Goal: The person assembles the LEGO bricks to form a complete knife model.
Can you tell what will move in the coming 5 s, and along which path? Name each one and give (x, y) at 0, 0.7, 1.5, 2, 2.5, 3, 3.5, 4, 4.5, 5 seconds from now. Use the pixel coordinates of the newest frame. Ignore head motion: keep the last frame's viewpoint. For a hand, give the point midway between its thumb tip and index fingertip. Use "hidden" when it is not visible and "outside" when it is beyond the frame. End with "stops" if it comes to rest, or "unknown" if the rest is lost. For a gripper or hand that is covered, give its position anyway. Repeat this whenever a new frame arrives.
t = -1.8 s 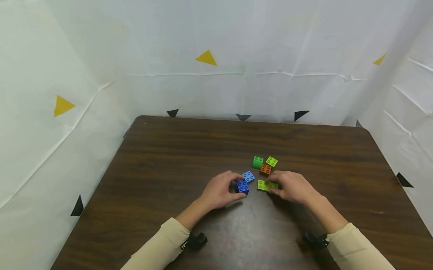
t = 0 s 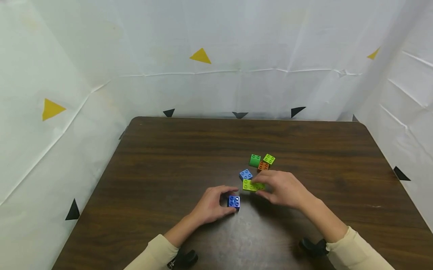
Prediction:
long lime green brick: (253, 185) (237, 208) (233, 212) stops
left hand: (239, 197) (240, 205) (240, 209) stops
right hand: (254, 187) (240, 208) (236, 212) stops

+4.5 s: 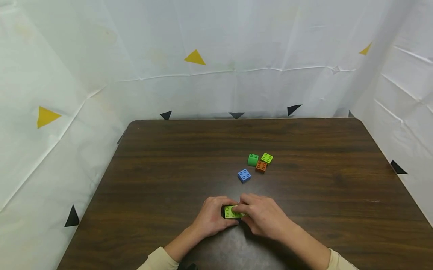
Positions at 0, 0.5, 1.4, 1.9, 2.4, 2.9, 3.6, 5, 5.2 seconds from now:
orange square brick: (261, 167) (261, 167) (261, 167) (261, 167) (261, 167) (260, 168) (260, 167) (235, 209) (235, 210)
right hand: (238, 212) (238, 212) (238, 211) (241, 201) (262, 167) (261, 167) (260, 168) (237, 208) (236, 208)

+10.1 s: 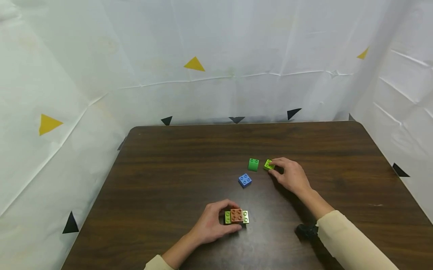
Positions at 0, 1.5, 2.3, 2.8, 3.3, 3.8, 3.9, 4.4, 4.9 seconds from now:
lime green square brick: (269, 165) (250, 181) (235, 210) stops
right hand: (269, 166) (251, 183) (237, 212) stops

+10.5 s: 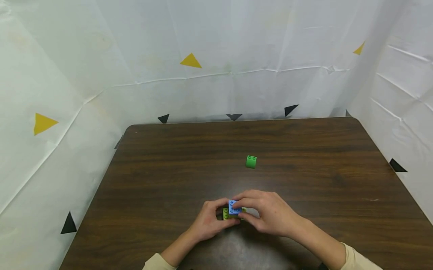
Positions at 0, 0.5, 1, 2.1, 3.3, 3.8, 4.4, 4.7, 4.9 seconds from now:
right hand: (237, 209) (236, 210) (236, 210) (236, 209) (241, 190) (256, 161) (252, 160) stops

